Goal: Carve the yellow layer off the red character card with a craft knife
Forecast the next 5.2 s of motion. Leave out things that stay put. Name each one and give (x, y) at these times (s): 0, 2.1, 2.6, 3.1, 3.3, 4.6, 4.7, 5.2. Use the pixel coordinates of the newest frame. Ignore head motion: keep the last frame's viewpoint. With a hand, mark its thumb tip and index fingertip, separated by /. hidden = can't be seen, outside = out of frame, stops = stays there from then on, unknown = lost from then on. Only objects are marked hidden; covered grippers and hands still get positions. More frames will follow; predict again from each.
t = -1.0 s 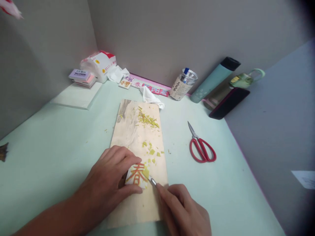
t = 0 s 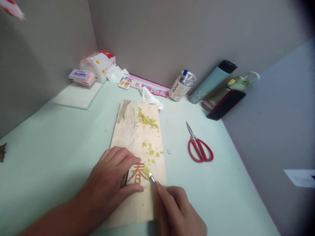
silver craft knife: hidden (151, 173) (151, 173) (151, 173) (154, 174) (148, 157) stops

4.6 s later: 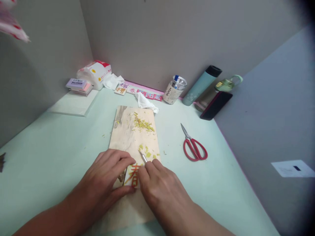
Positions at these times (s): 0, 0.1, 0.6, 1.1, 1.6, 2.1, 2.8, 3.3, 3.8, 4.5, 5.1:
card with red character: (132, 176) (133, 176) (133, 174) (131, 176) (129, 176) (131, 177) (137, 178) (133, 178) (130, 170) stops
silver craft knife: (145, 159) (145, 159) (145, 159) (145, 159) (145, 159) (145, 159) (145, 159) (145, 159) (150, 167) (145, 179) (143, 176)
left hand: (131, 183)/(136, 167) (131, 181)/(136, 165) (131, 181)/(137, 165) (129, 184)/(135, 167) (128, 184)/(135, 169) (130, 187)/(133, 168) (132, 189)/(135, 168) (130, 186)/(133, 167) (128, 179)/(130, 160) stops
right hand: (147, 176)/(141, 184) (145, 176)/(140, 181) (142, 180)/(143, 184) (142, 178)/(140, 180) (136, 184)/(141, 189) (140, 175)/(144, 184) (156, 171)/(155, 172) (155, 137)/(164, 145) (157, 172)/(149, 164) (160, 186)/(146, 174) (158, 187)/(147, 173)

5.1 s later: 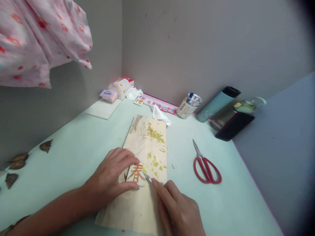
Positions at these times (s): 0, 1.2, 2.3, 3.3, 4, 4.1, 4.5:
silver craft knife: (151, 180) (148, 175) (148, 172) (148, 173) (149, 170) (149, 167) (149, 171)
right hand: (163, 197)/(154, 180) (161, 195)/(154, 177) (164, 194)/(155, 176) (164, 193)/(155, 176) (165, 189)/(155, 174) (166, 187)/(157, 172) (165, 193)/(156, 175)

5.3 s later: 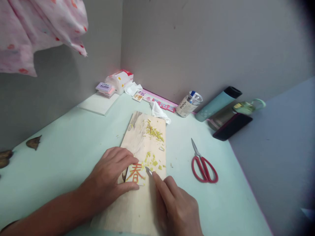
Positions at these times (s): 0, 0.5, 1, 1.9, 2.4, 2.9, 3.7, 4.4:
silver craft knife: (151, 174) (150, 171) (160, 171) (148, 170) (153, 163) (150, 171) (151, 171) (155, 161)
left hand: (137, 180)/(138, 165) (137, 180)/(138, 164) (137, 181)/(139, 164) (137, 182)/(133, 166) (135, 181)/(127, 172) stops
right hand: (164, 188)/(155, 172) (163, 186)/(155, 171) (167, 180)/(158, 166) (163, 187)/(153, 170) (164, 175)/(155, 163) (164, 187)/(154, 171) (162, 185)/(153, 171) (156, 165)/(151, 152)

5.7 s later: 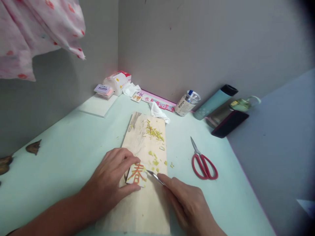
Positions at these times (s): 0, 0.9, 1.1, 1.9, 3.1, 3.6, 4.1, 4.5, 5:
silver craft knife: (157, 178) (154, 179) (154, 178) (151, 175) (153, 178) (154, 180) (154, 183) (155, 184) (157, 183)
right hand: (169, 191)/(159, 177) (167, 191)/(154, 178) (168, 192)/(154, 177) (170, 193)/(156, 175) (169, 196)/(157, 180) (171, 197)/(157, 181) (171, 197)/(156, 183) (171, 195)/(155, 182) (166, 189)/(154, 183)

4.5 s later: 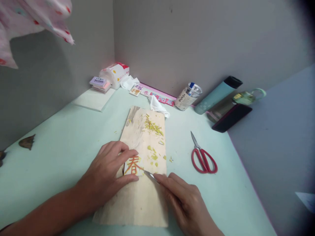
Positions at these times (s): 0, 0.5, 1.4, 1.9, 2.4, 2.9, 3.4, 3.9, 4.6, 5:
silver craft knife: (154, 178) (156, 177) (156, 177) (150, 174) (149, 172) (154, 168) (148, 169) (145, 167) (151, 162) (146, 163)
right hand: (169, 188)/(154, 177) (165, 183)/(152, 177) (163, 181)/(149, 174) (165, 185)/(153, 174) (165, 184)/(152, 172) (167, 179)/(156, 167) (163, 182)/(152, 170) (162, 183)/(150, 167) (166, 176)/(155, 164) (161, 176)/(151, 163)

